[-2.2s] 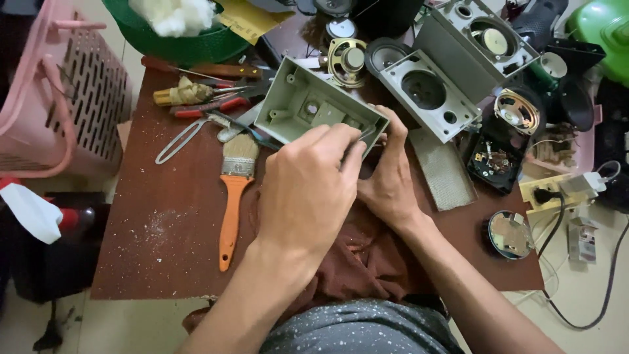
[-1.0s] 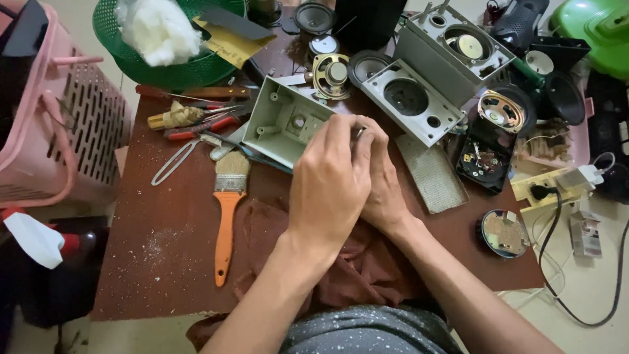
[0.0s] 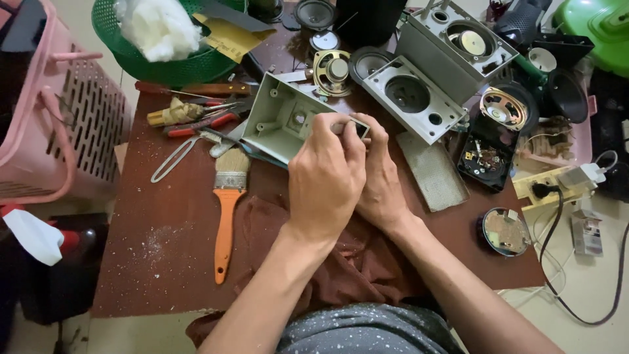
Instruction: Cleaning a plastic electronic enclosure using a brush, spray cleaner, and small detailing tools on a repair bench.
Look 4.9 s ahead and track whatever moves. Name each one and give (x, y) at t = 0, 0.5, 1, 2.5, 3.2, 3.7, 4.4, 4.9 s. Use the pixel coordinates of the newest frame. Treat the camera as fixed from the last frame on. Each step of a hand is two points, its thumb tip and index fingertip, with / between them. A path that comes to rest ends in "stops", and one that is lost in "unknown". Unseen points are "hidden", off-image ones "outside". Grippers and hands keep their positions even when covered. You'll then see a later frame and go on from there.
open gray plastic enclosure: (303, 125) (306, 119) (302, 124) (314, 110) (314, 110) (314, 110) (320, 108) (321, 108)
metal tweezers: (352, 135) (315, 125) (309, 123) (296, 153) (297, 159) (303, 162) (289, 146) (291, 147)
small cotton wad: hidden hidden (332, 141) (341, 159) (352, 165) (354, 167) (344, 148) (330, 179)
left hand: (351, 124)/(349, 122) (319, 120)/(315, 117) (313, 118)/(314, 120) (295, 148)/(295, 150) (291, 152)/(293, 153) (316, 158)/(309, 156) (299, 137)/(291, 139) (300, 137)/(294, 141)
right hand: (328, 173)/(361, 117) (322, 171)/(365, 105) (316, 176)/(357, 108) (333, 168)/(355, 148) (346, 164)/(357, 157) (346, 164)/(361, 158) (314, 184)/(387, 110) (325, 164)/(402, 100)

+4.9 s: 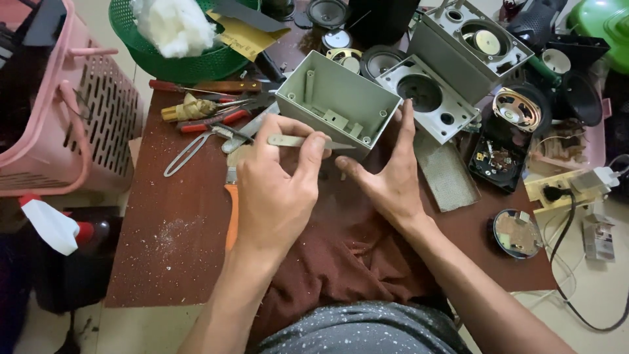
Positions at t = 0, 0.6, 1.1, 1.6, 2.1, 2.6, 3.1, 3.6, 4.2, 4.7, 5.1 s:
open gray plastic enclosure: (337, 104) (337, 104) (336, 106) (324, 117) (322, 120) (320, 121) (319, 122) (314, 127) (313, 129) stops
metal tweezers: (308, 143) (312, 177) (318, 176) (307, 159) (327, 165) (321, 161) (329, 167) (344, 192) (343, 186) (325, 203) (317, 196)
small cotton wad: (343, 176) (343, 176) (344, 176) (351, 157) hidden hidden hidden hidden hidden hidden hidden
left hand: (317, 133)/(310, 137) (330, 173)/(333, 167) (329, 177)/(327, 171) (326, 153)/(314, 153) (339, 165)/(331, 165) (328, 162)/(324, 157) (339, 172)/(335, 164) (341, 190)/(344, 193) (343, 184)/(345, 185) (337, 196)/(336, 198) (328, 191)/(326, 194)
right hand: (338, 162)/(416, 99) (390, 149)/(415, 100) (352, 163)/(401, 98) (334, 170)/(383, 113) (338, 169)/(375, 119) (335, 174)/(377, 111) (337, 176)/(376, 112) (335, 177)/(370, 121) (334, 173)/(367, 119) (334, 178)/(368, 121) (334, 178)/(365, 124)

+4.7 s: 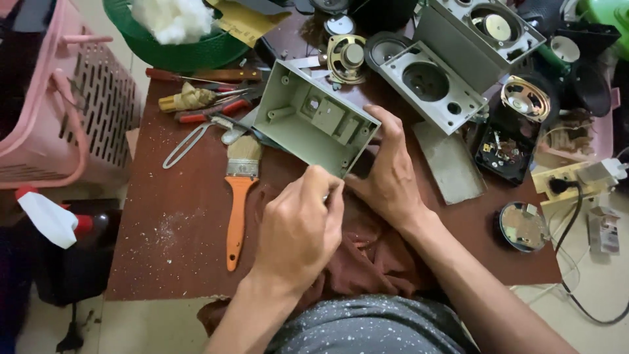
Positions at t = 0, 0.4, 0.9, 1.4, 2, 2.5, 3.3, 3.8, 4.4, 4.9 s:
open gray plastic enclosure: (316, 119) (315, 123) (314, 125) (312, 127) (311, 129) stops
metal tweezers: (327, 196) (319, 188) (310, 194) (319, 206) (294, 178) (240, 164) (242, 152) (235, 141) (240, 170) (253, 165)
left hand: (339, 188)/(338, 191) (330, 183)/(328, 187) (320, 184)/(316, 184) (325, 187)/(327, 194) (298, 176)/(297, 179) (250, 157)/(247, 157) (254, 151)/(252, 150) (249, 143)/(242, 138) (249, 160)/(244, 159) (263, 155)/(262, 156)
right hand: (336, 169)/(372, 110) (336, 170)/(369, 113) (336, 168)/(369, 111) (332, 169)/(366, 113) (335, 168)/(363, 115) stops

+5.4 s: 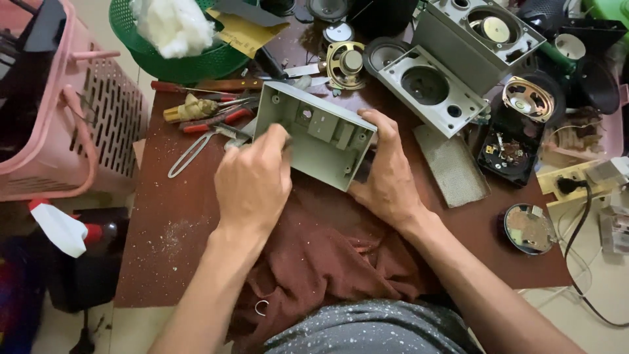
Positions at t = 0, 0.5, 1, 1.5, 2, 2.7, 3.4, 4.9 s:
open gray plastic enclosure: (314, 133) (317, 129) (320, 127) (315, 132) (318, 131) (320, 127) (324, 115) (326, 115)
metal tweezers: (286, 143) (282, 140) (297, 126) (290, 118) (282, 110) hidden hidden (288, 83)
left hand: (287, 150)/(284, 143) (274, 152)/(277, 141) (295, 139)/(296, 130) (272, 118)/(262, 115) (281, 123)/(278, 119) (274, 126)/(275, 119) (279, 110)/(279, 103) (288, 95)/(288, 91)
right hand: (336, 176)/(367, 114) (338, 173)/(369, 109) (334, 174)/(372, 107) (352, 175)/(367, 115) (336, 171)/(369, 111) (334, 172)/(368, 105) (344, 166)/(377, 93) (344, 170)/(376, 103)

